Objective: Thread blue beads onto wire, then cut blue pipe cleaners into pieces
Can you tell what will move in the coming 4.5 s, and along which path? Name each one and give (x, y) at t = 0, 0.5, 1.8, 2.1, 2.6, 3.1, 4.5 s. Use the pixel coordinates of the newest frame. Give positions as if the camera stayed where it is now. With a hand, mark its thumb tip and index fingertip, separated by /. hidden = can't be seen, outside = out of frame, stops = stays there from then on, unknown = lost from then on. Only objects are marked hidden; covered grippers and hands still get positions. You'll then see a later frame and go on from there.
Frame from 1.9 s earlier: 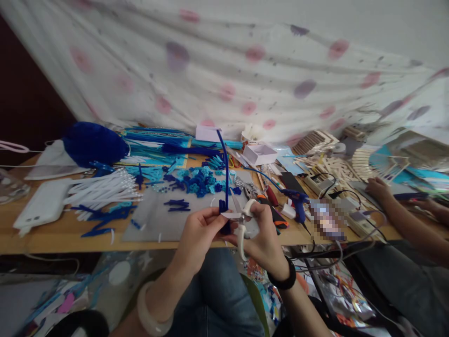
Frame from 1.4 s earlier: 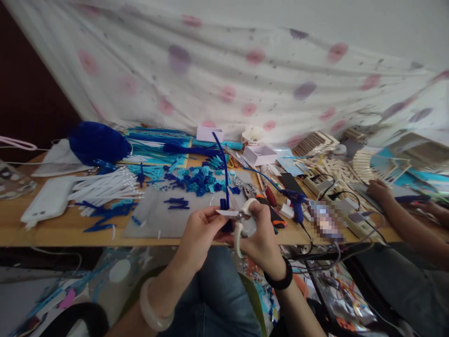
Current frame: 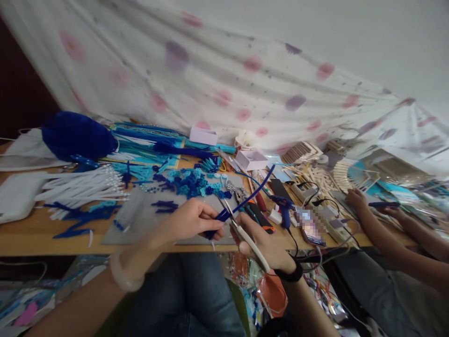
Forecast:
white-handled scissors: (242, 231) (234, 223) hidden (238, 213) (239, 213) (251, 222) (251, 216)
long dark blue pipe cleaner: (251, 196) (234, 194) (230, 197) stops
bunch of short blue pipe cleaner pieces: (218, 221) (213, 211) (168, 186) (169, 185) (166, 187) stops
left hand: (227, 225)/(226, 236) (218, 216)/(216, 223) (170, 197)/(165, 199) (171, 194)/(163, 198) (172, 188)/(169, 190) (175, 190)/(172, 193) (172, 192)/(169, 195)
right hand: (241, 246)/(237, 236) (223, 228)/(231, 229) unknown

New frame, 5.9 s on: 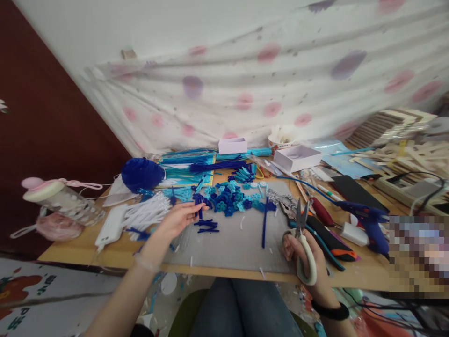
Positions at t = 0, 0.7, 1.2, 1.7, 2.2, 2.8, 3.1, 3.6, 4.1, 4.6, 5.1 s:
bunch of short blue pipe cleaner pieces: (199, 205) (202, 210) (202, 210) (202, 208) (202, 208) (202, 211) (206, 216) (205, 218) (207, 225) (206, 218) (206, 218)
left hand: (204, 207)/(203, 207) (210, 217)/(206, 218) (209, 216)/(205, 217) (211, 212)/(206, 212) (211, 212)/(205, 214) (210, 217)/(206, 217) (211, 227)/(210, 226) (209, 229)/(206, 226) (213, 243)/(210, 226) (245, 230)/(238, 230) (216, 233)/(215, 234)

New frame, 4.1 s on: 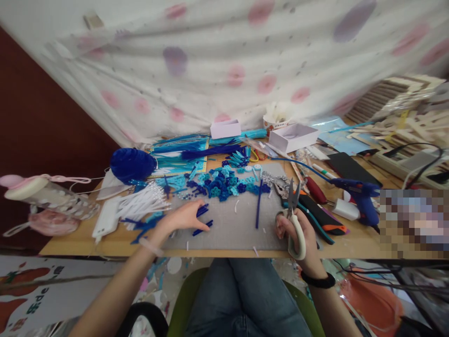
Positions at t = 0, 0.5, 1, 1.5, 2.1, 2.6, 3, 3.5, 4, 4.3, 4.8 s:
white-handled scissors: (293, 218) (292, 219) (293, 220) (293, 220) (293, 221) (277, 214) (262, 211) (268, 212) (265, 209) (262, 209) (260, 210)
long dark blue pipe cleaner: (258, 204) (258, 204) (258, 204) (258, 204) (259, 204) (252, 187) (235, 186) (234, 193) (247, 189) (246, 192) (238, 190)
short blue pipe cleaner piece: hidden hidden hidden (220, 217) (237, 211) (254, 205) (243, 206) (241, 217) (245, 213) stops
left hand: (208, 227)/(205, 211) (239, 214)/(233, 213) (211, 218)/(210, 219) (196, 203)/(197, 199) (265, 201)/(261, 199) (258, 195)/(254, 200) (243, 195)/(241, 198) (247, 205)/(244, 200) (250, 204)/(246, 196) (248, 203)/(243, 194) (243, 200)/(237, 193)
right hand: (280, 217)/(285, 222) (280, 217)/(286, 222) (280, 219)/(287, 223) (280, 219)/(287, 224) (280, 219)/(287, 223) (258, 219)/(276, 214) (241, 218)/(260, 213) (247, 218)/(266, 215) (245, 218)/(261, 215) stops

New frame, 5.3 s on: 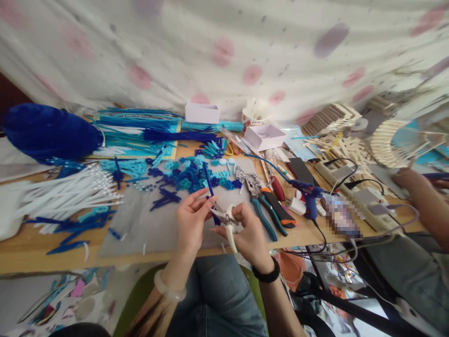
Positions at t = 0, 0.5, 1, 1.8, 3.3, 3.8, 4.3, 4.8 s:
white-handled scissors: (229, 222) (231, 224) (245, 228) (237, 234) (236, 251) (246, 244) (251, 253) (243, 248)
long dark blue pipe cleaner: (210, 189) (212, 190) (226, 196) (215, 198) (213, 212) (203, 218) (212, 219) (214, 208)
short blue pipe cleaner piece: (215, 215) (218, 218) (219, 214) (220, 225) (218, 243) (216, 236) (221, 239) (221, 237)
left hand: (216, 197)/(207, 190) (222, 204)/(214, 196) (223, 214)/(224, 211) (226, 226)/(225, 222) (228, 244)/(225, 240) (228, 239)/(226, 237) (229, 239)/(231, 238) (230, 240)/(230, 240)
right hand: (213, 229)/(232, 222) (216, 231)/(234, 224) (221, 235)/(241, 224) (215, 248)/(236, 233) (216, 264)/(239, 248) (223, 258)/(245, 242) (225, 262)/(248, 246) (223, 264)/(245, 244)

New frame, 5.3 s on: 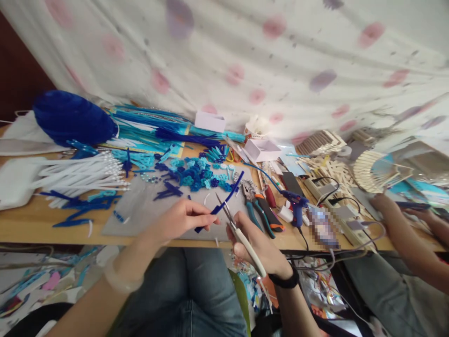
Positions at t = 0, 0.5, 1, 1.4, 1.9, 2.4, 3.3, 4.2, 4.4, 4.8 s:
white-handled scissors: (239, 233) (231, 223) (230, 222) (232, 222) (232, 222) (245, 213) (242, 217) (230, 220) stops
short blue pipe cleaner piece: (189, 198) (189, 198) (189, 198) (189, 198) (189, 198) (189, 198) (189, 198) (212, 219) (200, 219) (180, 205)
short blue pipe cleaner piece: (205, 223) (204, 216) (205, 214) (206, 215) (211, 210) (185, 195) (183, 199) hidden hidden hidden
left hand: (218, 219)/(214, 231) (219, 215)/(209, 226) (218, 214)/(213, 224) (218, 213)/(217, 221) (215, 213)/(211, 223) (186, 197)/(182, 203) (190, 198)/(186, 199) (198, 227)/(202, 230) (189, 227)/(192, 230) (172, 212)/(175, 207)
right hand: (235, 250)/(235, 236) (225, 231)/(228, 228) (223, 226)/(228, 231) (222, 227)/(231, 230) (219, 223)/(231, 231) (240, 211)/(239, 224) (232, 218)/(238, 223) (208, 222)/(215, 223) (237, 206)/(238, 213) (272, 211)/(273, 214)

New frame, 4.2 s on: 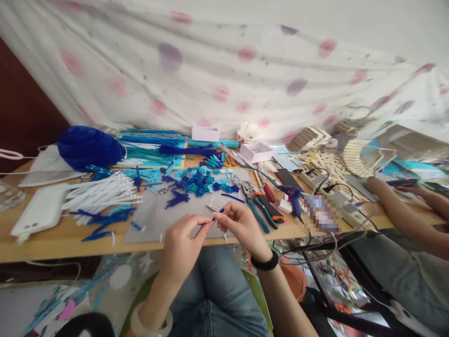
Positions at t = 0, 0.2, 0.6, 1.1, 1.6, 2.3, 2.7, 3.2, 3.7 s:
long dark blue pipe cleaner: (233, 198) (233, 198) (233, 198) (233, 198) (239, 190) (244, 174) stops
short blue pipe cleaner piece: (218, 214) (209, 215) (189, 208) (173, 199) hidden hidden hidden hidden hidden
left hand: (208, 221)/(211, 223) (200, 222)/(203, 224) (184, 212)/(186, 208) (178, 193)/(179, 194) (183, 199)/(182, 200) (180, 214)/(182, 214) (178, 216)/(183, 218) (204, 220)/(207, 217) unknown
right hand: (215, 214)/(221, 217) (237, 198)/(240, 206) (267, 200)/(269, 203) (241, 195)/(240, 195) (243, 191)/(241, 193) (266, 162)/(263, 165) (246, 196)/(239, 192) (338, 217)/(346, 206) (332, 222)/(340, 216)

